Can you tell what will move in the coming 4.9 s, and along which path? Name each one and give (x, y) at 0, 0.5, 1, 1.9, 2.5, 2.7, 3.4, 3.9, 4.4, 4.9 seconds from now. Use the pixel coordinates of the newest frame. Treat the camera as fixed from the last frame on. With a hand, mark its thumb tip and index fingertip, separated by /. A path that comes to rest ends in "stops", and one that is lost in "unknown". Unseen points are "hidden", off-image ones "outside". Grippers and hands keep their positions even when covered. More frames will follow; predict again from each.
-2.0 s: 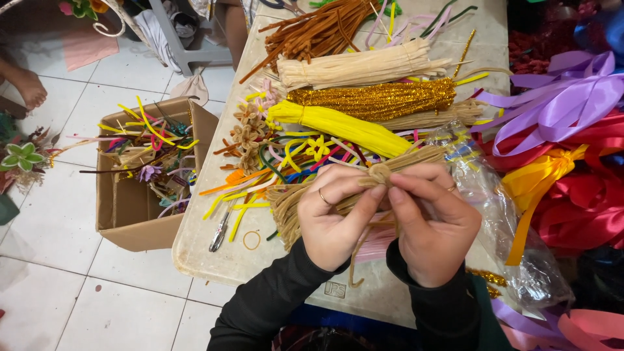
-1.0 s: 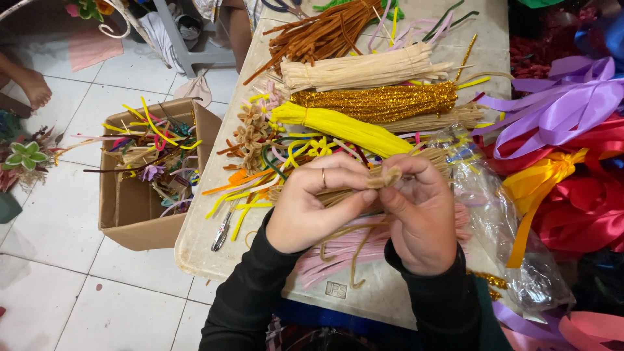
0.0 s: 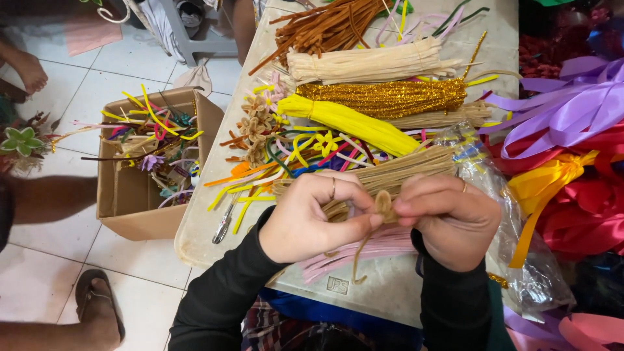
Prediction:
tan pipe cleaner flower: (384, 206) (387, 198) (390, 202) (390, 187) (384, 187) (381, 196) (380, 203) (384, 214) (368, 210) (360, 214)
left hand: (378, 222)/(377, 220) (380, 209)/(372, 212) (387, 215)/(378, 215) (384, 200)/(383, 193) (378, 199)/(376, 192) (375, 206)/(367, 204) (367, 209)/(365, 209) (366, 225)/(374, 209) (348, 221)/(358, 203) (346, 211)/(352, 210)
right hand: (390, 219)/(399, 209) (407, 200)/(406, 184) (397, 204)/(398, 200) (400, 186)/(400, 188) (398, 187)/(396, 186) (413, 185)/(402, 172) (442, 192)/(404, 167) (399, 223)/(384, 213) (366, 206)/(364, 209) (363, 218)/(365, 214)

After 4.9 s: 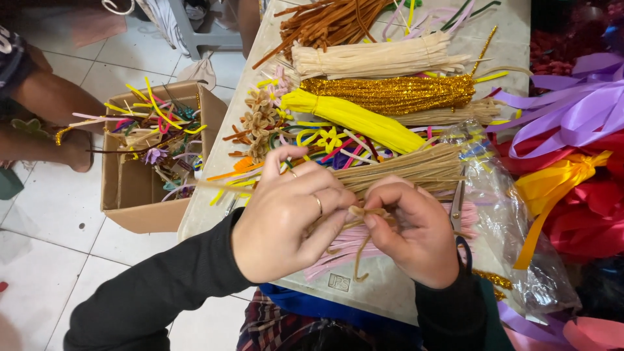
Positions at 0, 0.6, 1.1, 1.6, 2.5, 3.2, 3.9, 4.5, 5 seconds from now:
tan pipe cleaner flower: (363, 213) (356, 201) (368, 195) (373, 193) (379, 197) (376, 179) (362, 188) (353, 196) (349, 211)
left hand: (349, 210)/(355, 208) (343, 206)/(343, 208) (352, 200)/(361, 189) (357, 205)/(367, 199) (374, 209)/(371, 200) (356, 188)/(362, 154) (364, 195)/(361, 191) (345, 189)/(346, 186) (339, 224)/(343, 213)
right hand: (366, 217)/(369, 212) (374, 217)/(367, 193) (381, 195)/(382, 187) (385, 194)/(387, 187) (385, 199)/(388, 194) (383, 194)/(381, 193) (376, 196)/(375, 191) (374, 196)/(371, 191) (369, 191)/(354, 196)

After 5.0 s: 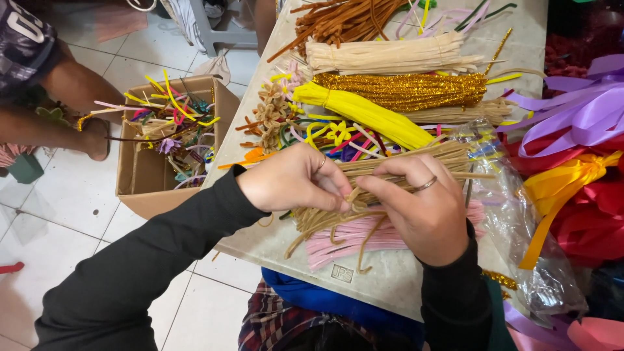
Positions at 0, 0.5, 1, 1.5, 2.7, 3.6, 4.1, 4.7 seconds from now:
tan pipe cleaner flower: (355, 197) (365, 196) (377, 189) (374, 184) (364, 175) (363, 175) (371, 189) (380, 204)
left hand: (345, 210)/(350, 200) (355, 207)/(350, 201) (368, 201)/(365, 198) (366, 199)/(363, 196) (359, 188)/(356, 181) (361, 195)/(354, 178) (362, 194)/(364, 188) (371, 205)/(375, 201)
right hand: (376, 177)/(361, 181) (385, 178)/(384, 170) (384, 182)/(395, 179) (371, 186)/(381, 181) (368, 195)/(366, 182) (364, 204)/(363, 189) (442, 209)/(385, 196) (387, 199)/(380, 182)

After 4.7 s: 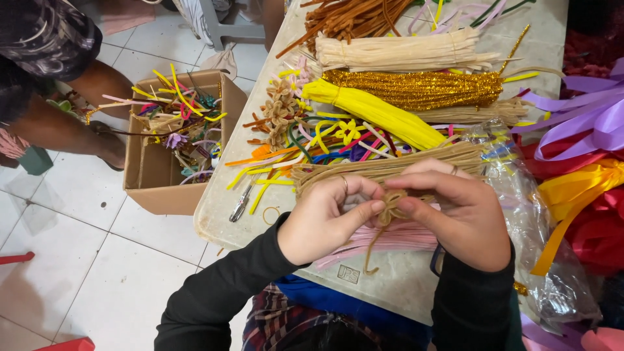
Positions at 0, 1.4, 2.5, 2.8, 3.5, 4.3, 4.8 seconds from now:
tan pipe cleaner flower: (390, 206) (387, 206) (386, 211) (383, 231) (377, 231) (379, 222) (383, 199)
left hand: (380, 206)/(384, 202) (377, 211)/(383, 204) (377, 210)/(377, 206) (375, 227)/(383, 222) (369, 231)/(372, 225) (374, 224)/(374, 217) (353, 229)/(373, 204)
right hand: (398, 201)/(390, 183) (388, 204)/(399, 179) (404, 218)/(394, 203) (404, 226)/(394, 212) (396, 226)/(387, 217) (395, 218)/(384, 209) (418, 209)/(403, 208)

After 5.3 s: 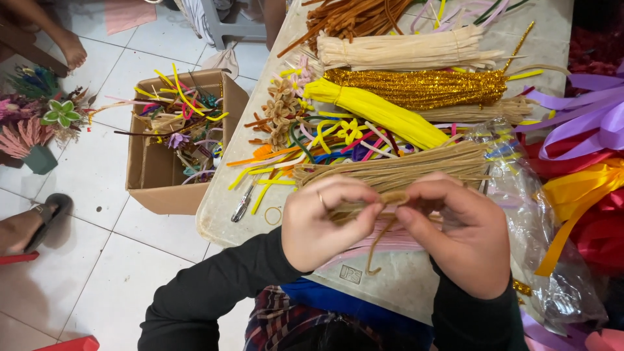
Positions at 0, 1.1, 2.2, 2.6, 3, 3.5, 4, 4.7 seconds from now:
tan pipe cleaner flower: (390, 201) (387, 215) (386, 203) (388, 199) (399, 201) (391, 196) (382, 209) (384, 224)
left hand: (381, 209)/(378, 200) (377, 217)/(371, 213) (376, 211)/(372, 206) (376, 231)/(380, 207) (380, 240)/(393, 215) (372, 235)/(382, 209) (375, 212)/(380, 193) (369, 230)/(371, 224)
right hand: (399, 211)/(406, 201) (393, 209)/(397, 210) (398, 203)/(401, 201) (398, 216)/(391, 201) (393, 213)/(394, 202) (385, 208)/(386, 198) (390, 208)/(393, 203) (387, 225)/(386, 219)

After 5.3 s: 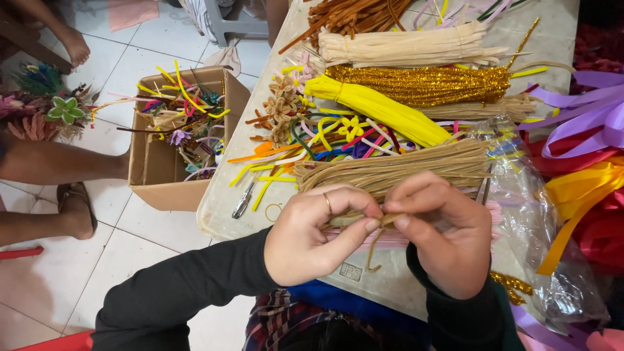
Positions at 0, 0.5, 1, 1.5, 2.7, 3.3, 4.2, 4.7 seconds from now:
tan pipe cleaner flower: (387, 218) (386, 206) (389, 203) (389, 192) (373, 182) (373, 193) (368, 198) (370, 183)
left hand: (374, 221)/(376, 216) (376, 217)/(377, 210) (373, 208)/(374, 202) (379, 201)/(378, 197) (365, 180)/(357, 181) (360, 189)/(355, 193) (362, 210)/(366, 183) (359, 183)/(369, 161)
right hand: (394, 216)/(393, 211) (392, 201)/(392, 192) (404, 203)/(400, 178) (392, 192)/(394, 190) (368, 188)/(368, 185) (369, 197)/(368, 210) (365, 210)/(361, 201) (368, 192)/(368, 185)

